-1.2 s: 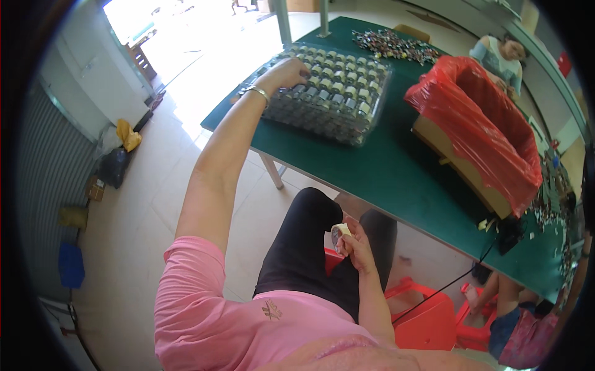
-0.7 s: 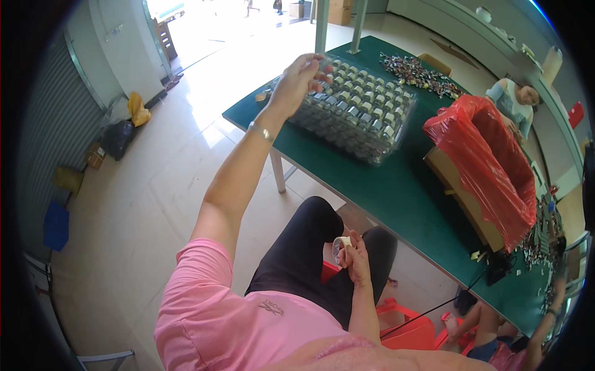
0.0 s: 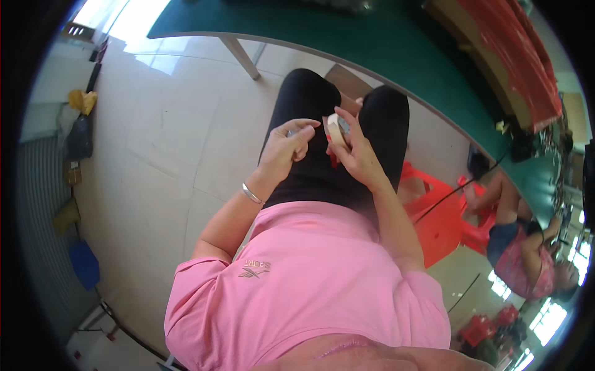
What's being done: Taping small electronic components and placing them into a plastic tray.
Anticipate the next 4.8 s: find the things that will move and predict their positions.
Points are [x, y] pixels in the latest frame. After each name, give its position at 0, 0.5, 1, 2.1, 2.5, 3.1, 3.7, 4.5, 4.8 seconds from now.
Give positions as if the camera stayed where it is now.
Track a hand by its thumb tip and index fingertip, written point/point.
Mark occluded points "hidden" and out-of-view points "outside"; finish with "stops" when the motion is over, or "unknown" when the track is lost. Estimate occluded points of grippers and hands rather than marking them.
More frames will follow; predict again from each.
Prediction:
roll of cream masking tape: [337, 131] [342, 143] [347, 144] [331, 144] [327, 139] [345, 149] [341, 171] stops
small metal electronic component: [292, 134] [311, 140] [310, 135] hidden hidden [307, 142] [324, 160] stops
left hand: [312, 130]/[317, 127] [331, 141]/[329, 133] [326, 135]/[325, 131] [328, 149]/[324, 150] [325, 143]/[321, 143] [306, 135]/[316, 127] [322, 155]/[330, 148] [320, 157]/[327, 153] [320, 158]/[326, 153]
right hand: [336, 148]/[339, 112] [332, 158]/[345, 121] [343, 152]/[353, 128] [333, 153]/[333, 141] [332, 146]/[333, 144] [347, 145]/[349, 149] [336, 163]/[344, 169] [331, 163]/[341, 170] [330, 164]/[339, 169]

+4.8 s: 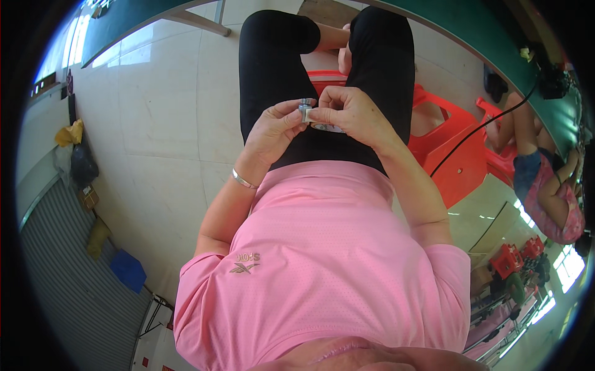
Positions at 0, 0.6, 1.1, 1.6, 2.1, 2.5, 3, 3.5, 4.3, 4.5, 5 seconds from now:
roll of cream masking tape: [326, 124] [326, 124] [324, 124] [319, 121] [327, 114] [321, 108] [313, 97] [314, 92] [321, 98] [322, 100] [326, 85]
small metal electronic component: [305, 111] [306, 111] [305, 111] [304, 109] [304, 110] [301, 109] [294, 108] [294, 105] [295, 101] [296, 102] [290, 104]
left hand: [299, 110]/[306, 100] [299, 112]/[305, 101] [299, 111]/[305, 101] [301, 111]/[310, 102] [302, 110]/[306, 104] [297, 107]/[301, 104] [287, 107]/[293, 101] [286, 106]/[295, 94] [300, 111]/[296, 92] [299, 110]/[298, 94] [294, 111]/[297, 96]
right hand: [312, 115]/[326, 117] [312, 115]/[326, 117] [311, 114]/[323, 116] [308, 111]/[326, 115] [316, 114]/[322, 112] [313, 114]/[321, 95] [304, 111]/[316, 86] [305, 107]/[318, 76] [309, 107]/[324, 77] [311, 111]/[324, 107] [307, 107]/[334, 104]

